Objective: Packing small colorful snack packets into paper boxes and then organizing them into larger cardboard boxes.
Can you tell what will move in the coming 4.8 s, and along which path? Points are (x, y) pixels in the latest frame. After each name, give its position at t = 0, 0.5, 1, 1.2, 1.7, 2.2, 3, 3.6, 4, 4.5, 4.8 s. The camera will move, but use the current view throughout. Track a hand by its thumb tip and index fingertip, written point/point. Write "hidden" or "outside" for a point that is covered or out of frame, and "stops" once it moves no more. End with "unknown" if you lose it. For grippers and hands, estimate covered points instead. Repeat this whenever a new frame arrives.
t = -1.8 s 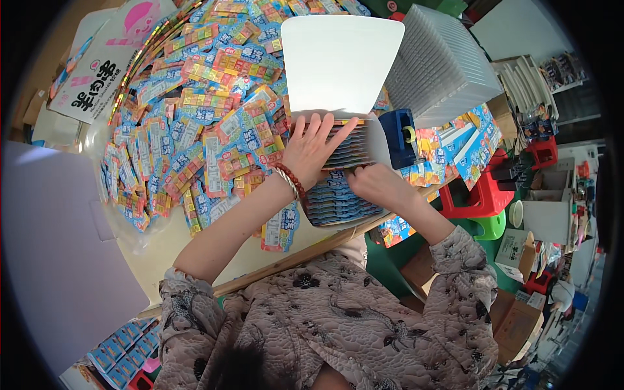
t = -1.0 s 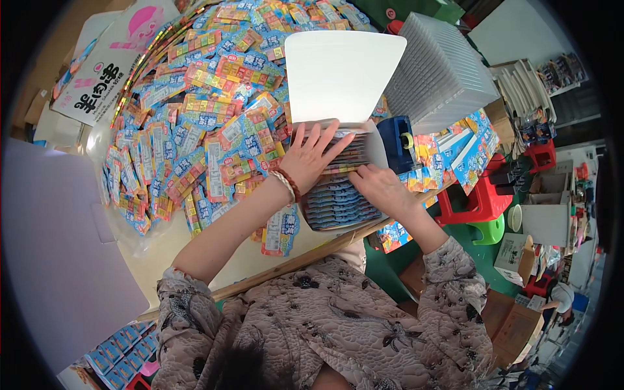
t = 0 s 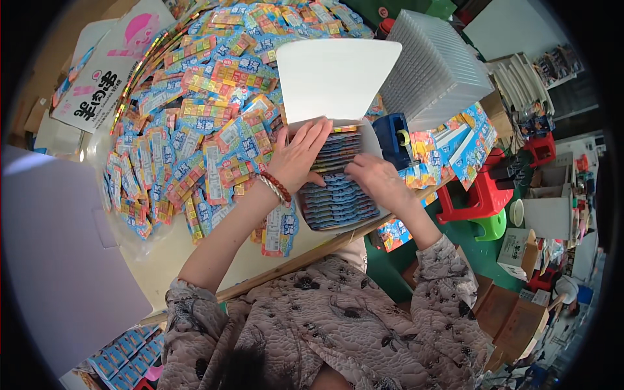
blue printed snack box filled with packets: (337, 174) (338, 172) (338, 175) (336, 175) (324, 195) (173, 257) (170, 261) (169, 265) (160, 268) (168, 264) (167, 265)
left hand: (321, 181)/(330, 123) (321, 161)/(319, 119) (303, 143)/(307, 142) (301, 140)/(308, 123) (268, 214)/(258, 172) (150, 274)/(142, 259) (156, 286)/(148, 275) (166, 295)/(153, 285) (152, 298)/(135, 292) (170, 298)/(164, 284) (168, 298)/(163, 288)
right hand: (358, 179)/(353, 174) (354, 153)/(347, 146) (339, 132)/(338, 129) (355, 132)/(352, 124) (380, 180)/(385, 175) (193, 241)/(192, 226) (159, 229)/(156, 229) (155, 233)/(149, 233) (157, 230)/(150, 229) stops

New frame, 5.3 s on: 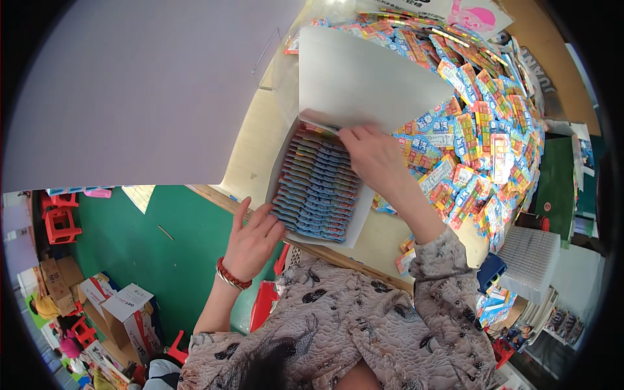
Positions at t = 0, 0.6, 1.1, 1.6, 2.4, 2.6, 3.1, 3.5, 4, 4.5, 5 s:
colorful snack packet: (327, 129) (347, 164) (393, 158) (371, 184) (367, 189) (366, 189) (359, 196) (308, 220) (309, 226) (308, 233) hidden
left hand: (280, 232)/(280, 227) (280, 242)/(288, 229) (282, 244)/(292, 231) (274, 245)/(285, 229) (283, 247)/(288, 231) (283, 247)/(289, 231) (287, 253)/(293, 231) (283, 249)/(293, 230) (283, 246)/(293, 233) (281, 214)/(264, 187) (266, 179)/(262, 152)
right hand: (356, 147)/(347, 139) (370, 174)/(371, 165) (409, 173)/(412, 166) (388, 197)/(391, 190) (387, 202)/(388, 194) (385, 202)/(387, 195) (380, 210)/(380, 201) (337, 237)/(334, 228) (313, 241)/(311, 234) (332, 229)/(327, 217) (309, 132)/(300, 125)

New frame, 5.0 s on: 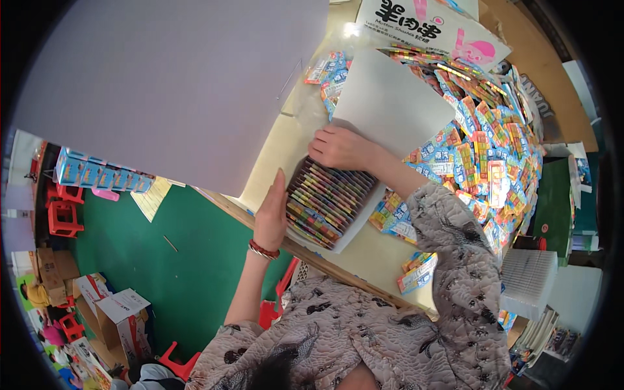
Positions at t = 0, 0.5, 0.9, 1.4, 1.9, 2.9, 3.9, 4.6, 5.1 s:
blue printed snack box filled with packets: (331, 195) (333, 195) (336, 190) (331, 186) (329, 189) (344, 206) (350, 203) (347, 203) (343, 198)
left hand: (283, 194)/(282, 170) (297, 214)/(301, 189) (294, 216)/(297, 192) (341, 238)/(343, 222) (334, 250)/(338, 227) (319, 155)/(328, 142) (304, 249)/(310, 218) (305, 255)/(314, 240) (322, 250)/(337, 245)
right hand: (324, 156)/(317, 149) (303, 172)/(302, 167) (331, 134)/(335, 131) (358, 213)/(359, 204) (348, 215)/(388, 187) (383, 166)/(376, 156) (376, 254)/(380, 226) (374, 257)/(372, 245) (358, 258)/(350, 250)

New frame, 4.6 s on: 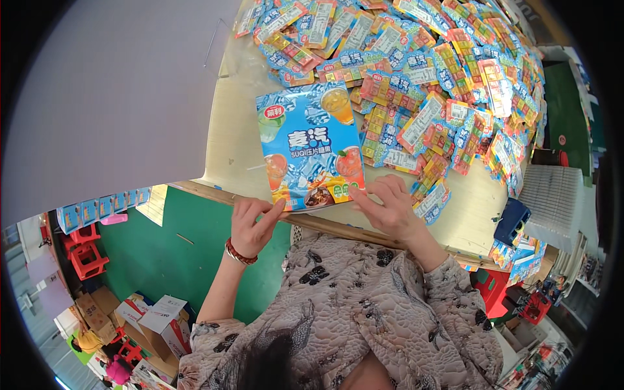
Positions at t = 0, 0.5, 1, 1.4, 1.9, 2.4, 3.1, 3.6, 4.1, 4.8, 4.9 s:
blue printed snack box filled with packets: (311, 148) (304, 146) (301, 147) (300, 142) (296, 144) (318, 147) (317, 146) stops
strip of clear tape: hidden hidden (514, 231) (506, 246) (484, 233) (345, 199) (347, 211) (347, 199) (348, 201) hidden hidden
left hand: (283, 219)/(283, 201) (302, 208)/(314, 199) (323, 205)/(330, 191) (325, 200)/(332, 186) (323, 201)/(329, 188) (337, 205)/(341, 191) (332, 206)/(342, 189) (333, 207)/(346, 190) (341, 209)/(348, 192) (333, 204)/(344, 190) (332, 204)/(344, 189)
right hand: (363, 202)/(353, 190) (345, 207)/(330, 201) (513, 233)/(515, 233) (517, 246)/(511, 245) (490, 243)/(487, 242) (354, 204)/(348, 210) (359, 214)/(353, 218) (350, 207)/(343, 213) (347, 206)/(342, 210) (392, 162)/(392, 149) (384, 153)/(385, 140)

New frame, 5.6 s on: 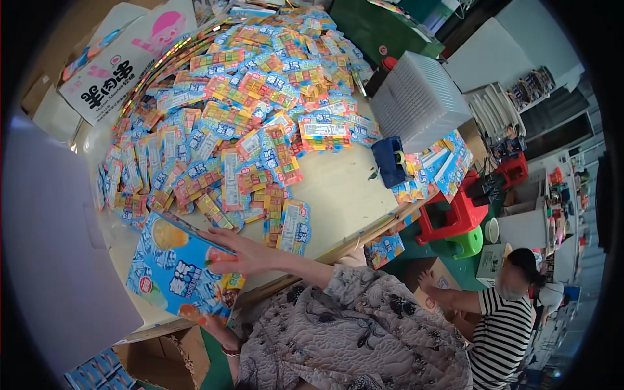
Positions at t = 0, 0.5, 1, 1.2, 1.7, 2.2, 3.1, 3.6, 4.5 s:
blue printed snack box filled with packets: (185, 270) (368, 244) (395, 278) (396, 258) (394, 249) (394, 240) stops
empty blue printed snack box with white interior: (446, 164) (446, 164) (446, 164) (446, 164) (446, 164) (445, 160) (514, 120) (251, 177) (285, 210)
colorful snack packet with white label: (294, 228) (294, 228) (294, 228) (294, 228) (295, 229) (285, 207) (291, 220) stops
left hand: (205, 313)/(191, 307) (314, 297)/(312, 257) (289, 280)/(281, 246) (285, 274)/(279, 241) (291, 271)/(288, 240) (263, 233)/(274, 213) (270, 245)/(266, 218) (275, 189)/(260, 165) (221, 255)/(205, 213)
right hand: (214, 271)/(202, 231) (393, 270)/(381, 245) (405, 290)/(398, 284) (402, 271)/(398, 268) (403, 256)/(412, 258) (447, 151)/(459, 146) (505, 165)/(509, 170) (312, 238)/(289, 211) (334, 176)/(333, 161)

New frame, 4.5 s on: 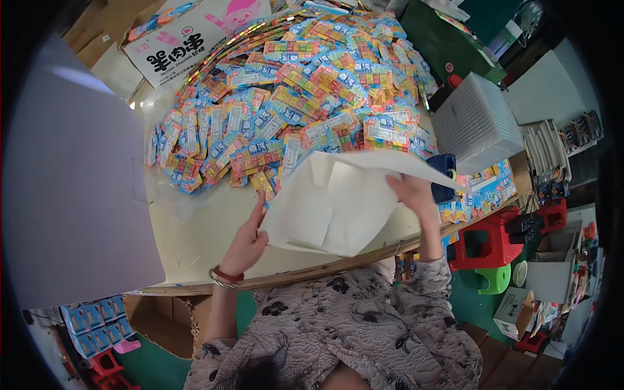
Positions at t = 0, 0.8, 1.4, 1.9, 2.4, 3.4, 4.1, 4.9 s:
empty blue printed snack box with white interior: (333, 203) (321, 206) (233, 200) (248, 236) (276, 246) (189, 233) stops
colorful snack packet with white label: (339, 213) (339, 213) (339, 213) (312, 181) (297, 182) (257, 185) stops
left hand: (263, 232)/(258, 189) (319, 234)/(317, 216) (207, 225)/(201, 220) (219, 268)/(213, 256) (245, 271)/(240, 260) (177, 267)/(161, 251) (145, 251)/(128, 245) (317, 206)/(325, 191)
right hand: (388, 180)/(389, 165) (336, 209)/(324, 201) (358, 211)/(364, 188) (285, 215)/(275, 194) (269, 174)/(255, 161) (371, 192)/(370, 175) (508, 141)/(506, 134) (509, 144)/(507, 142)

